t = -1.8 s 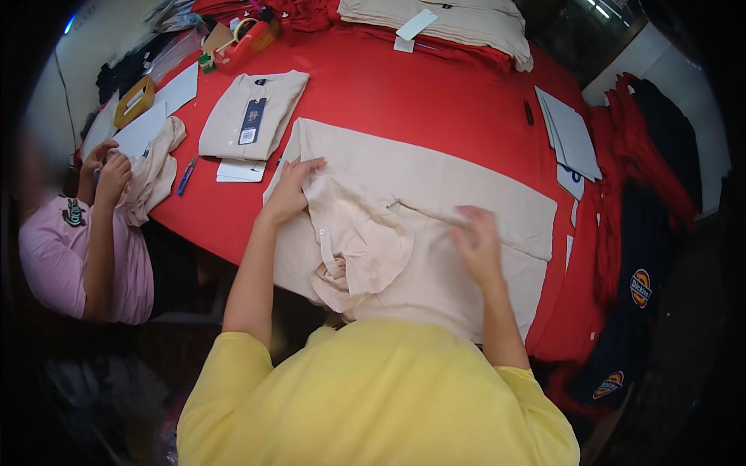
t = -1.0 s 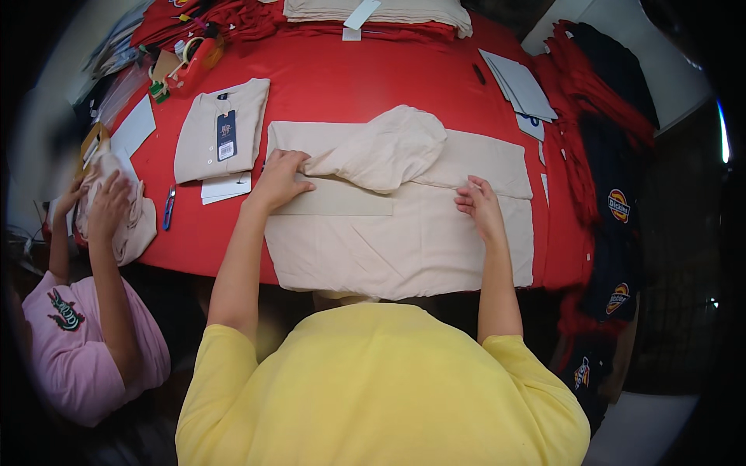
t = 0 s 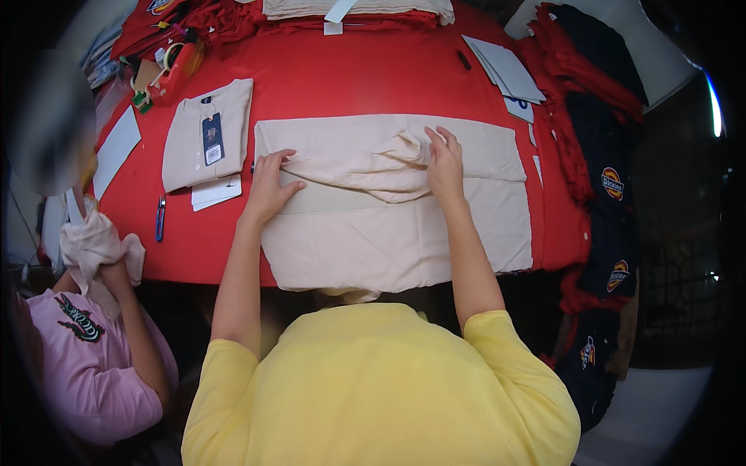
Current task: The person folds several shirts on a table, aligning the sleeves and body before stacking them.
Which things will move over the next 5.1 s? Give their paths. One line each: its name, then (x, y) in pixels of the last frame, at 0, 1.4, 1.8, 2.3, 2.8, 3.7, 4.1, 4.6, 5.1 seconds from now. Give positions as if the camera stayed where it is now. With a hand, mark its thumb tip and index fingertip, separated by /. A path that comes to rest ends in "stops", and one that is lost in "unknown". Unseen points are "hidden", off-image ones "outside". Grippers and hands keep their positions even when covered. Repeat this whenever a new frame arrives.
beige long-sleeved shirt: (390, 202) (379, 165) (407, 164) (401, 164) (387, 163) (355, 153) (360, 162) (364, 157) (367, 155)
left hand: (302, 184)/(292, 161) (291, 167)/(282, 159) (293, 161)/(285, 152) (279, 151)/(274, 150) (277, 155)/(270, 154) (290, 161)/(283, 151) (290, 160)/(283, 151) (286, 168)/(284, 148) (279, 165)/(287, 159)
right hand: (426, 151)/(428, 128) (429, 173)/(434, 160) (505, 231)/(509, 226) (506, 131)/(514, 137) (493, 164)/(504, 148) (353, 10)/(355, 11) (430, 88)/(409, 90) (398, 135)/(390, 125) (439, 132)/(431, 131)

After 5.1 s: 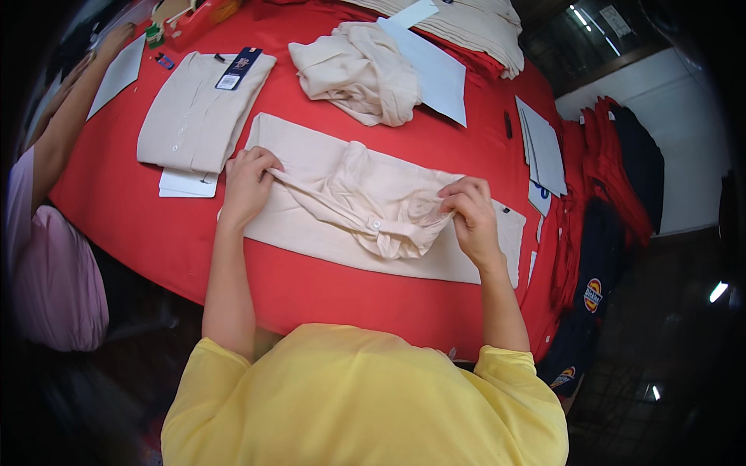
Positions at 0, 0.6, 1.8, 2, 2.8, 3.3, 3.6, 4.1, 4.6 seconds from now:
beige long-sleeved shirt: (367, 207) (387, 215) (370, 206) (370, 208) (371, 207) (373, 210) (369, 209) (371, 208) (376, 210)
left hand: (265, 175)/(277, 172) (258, 168)/(267, 168) (397, 230)/(418, 197) (399, 228)/(414, 210) (476, 225)/(471, 220) (468, 232)/(468, 229) (474, 226)/(471, 215) (469, 227)/(475, 230) (466, 222)/(478, 210)
right hand: (455, 213)/(447, 211) (408, 254)/(401, 244) (421, 243)/(426, 221) (477, 239)/(474, 229) (471, 250)/(474, 250) (458, 253)/(469, 245) (459, 254)/(471, 247) (457, 262)/(455, 256) (474, 242)/(475, 240)

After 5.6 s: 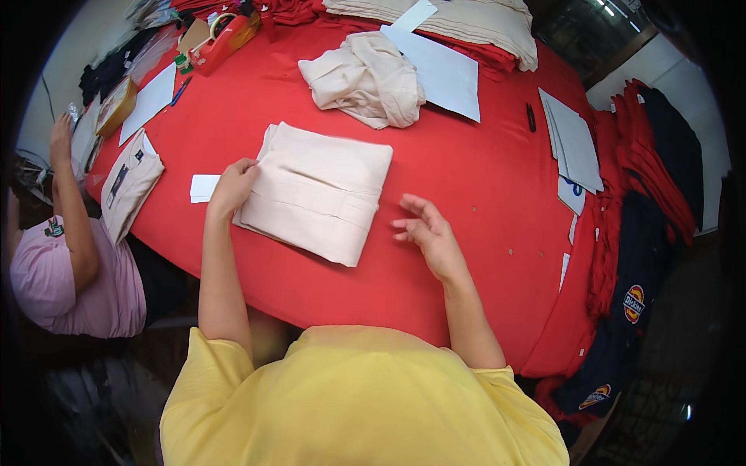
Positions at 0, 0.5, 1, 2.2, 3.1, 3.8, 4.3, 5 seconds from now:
beige long-sleeved shirt: (317, 192) (326, 191) (317, 192) (388, 207) (388, 209) (394, 209) (395, 212) (389, 222)
left hand: (260, 167)/(260, 165) (277, 166)/(262, 165) (269, 164)/(260, 169) (338, 241)/(324, 236) (349, 148)/(346, 132) (341, 262)/(334, 261) (347, 263)/(345, 269) (336, 261)/(326, 259)
right hand: (408, 225)/(407, 195) (382, 203)/(385, 193) (374, 171)/(376, 168) (398, 159)/(405, 138) (381, 182)/(387, 160) (446, 263)/(445, 257) (443, 254)/(445, 266) (441, 271)/(445, 268)

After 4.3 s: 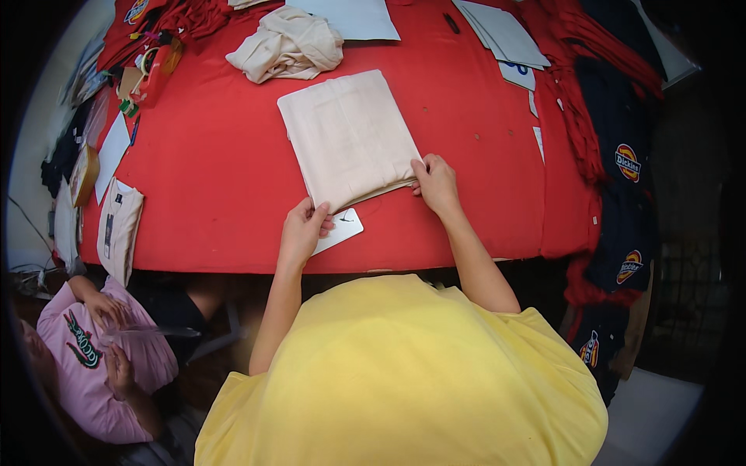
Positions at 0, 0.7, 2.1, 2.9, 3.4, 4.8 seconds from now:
beige long-sleeved shirt: (350, 140) (348, 149) (214, 150) (180, 131) (174, 135) (171, 135)
beige long-sleeved shirt: (287, 45) (287, 45) (287, 45) (287, 45) (287, 45) (289, 116)
white and tan cardboard sheet: (356, 16) (356, 16) (356, 16) (356, 16) (356, 16) (365, 61)
left hand: (325, 202)/(327, 210) (314, 203)/(305, 207) (171, 107)/(172, 102) (173, 119)/(159, 120) (154, 147)/(151, 138) (271, 188)/(269, 170)
right hand: (411, 161)/(418, 173) (414, 176)/(418, 173) (244, 89)/(246, 88) (249, 103)/(251, 100) (292, 121)/(287, 119) (393, 104)/(376, 78)

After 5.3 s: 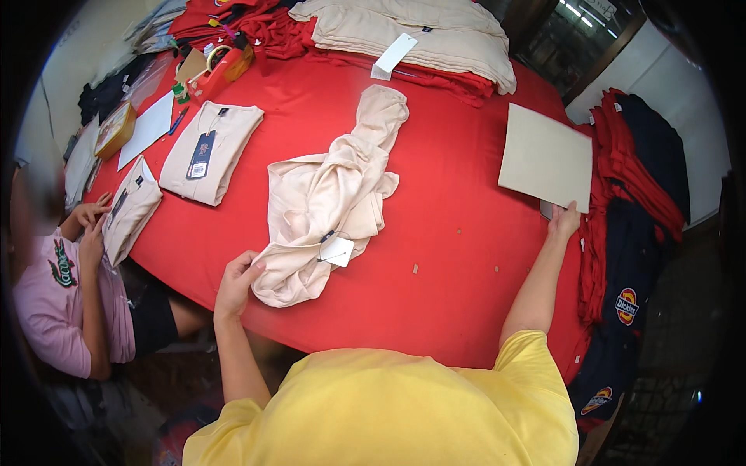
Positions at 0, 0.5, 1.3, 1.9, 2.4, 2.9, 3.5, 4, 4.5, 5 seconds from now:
beige long-sleeved shirt: (330, 204) (333, 211) (367, 237) (367, 244) (368, 243) (370, 245) (354, 343) (320, 392) (412, 450) (354, 267)
white and tan cardboard sheet: (547, 157) (531, 169) stops
left hand: (261, 261)/(266, 263) (347, 307)/(347, 302) (358, 270)/(363, 248) (394, 306)/(389, 270) (386, 304)/(391, 280) (392, 315)/(392, 291) outside outside (263, 401)/(270, 397) (260, 241)/(250, 232)
right hand: (575, 196)/(572, 196) (394, 213)/(385, 188) (396, 303)/(388, 298) (406, 299)/(409, 293) (411, 297)/(412, 294) (416, 309)/(418, 303) (406, 306)/(399, 293) (350, 372)/(341, 351) (628, 433)/(634, 408) (472, 235)/(474, 213)

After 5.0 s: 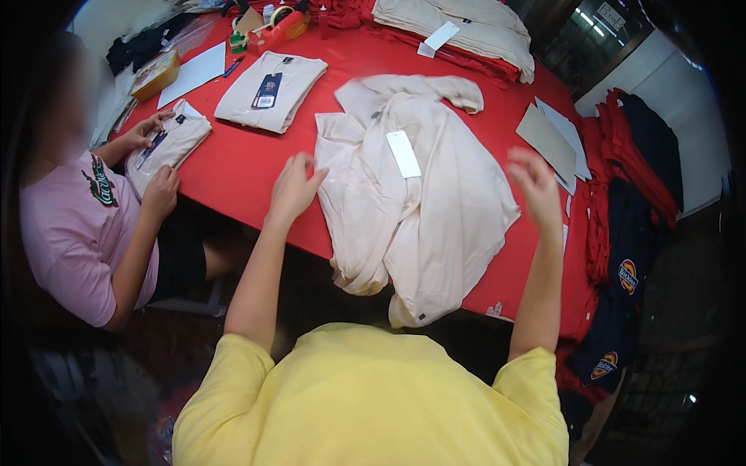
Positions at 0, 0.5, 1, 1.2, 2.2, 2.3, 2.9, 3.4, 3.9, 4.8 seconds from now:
beige long-sleeved shirt: (414, 192) (411, 186) (416, 188) (419, 186) (446, 237) (458, 265) outside (426, 172) (427, 188) (418, 182)
left hand: (323, 169)/(310, 163) (326, 192)/(323, 199) (299, 229)/(296, 222) (301, 229)/(299, 222) (187, 252)/(198, 209) (166, 204)/(185, 173) unknown
right hand: (513, 166)/(514, 151) (486, 265)/(493, 266) (521, 290)/(518, 296) (501, 289)/(504, 295) (574, 334)/(576, 323) (607, 340)/(615, 320) (688, 197)/(689, 183) (539, 275)/(538, 268) (499, 258)/(514, 244) (510, 129)/(513, 128)

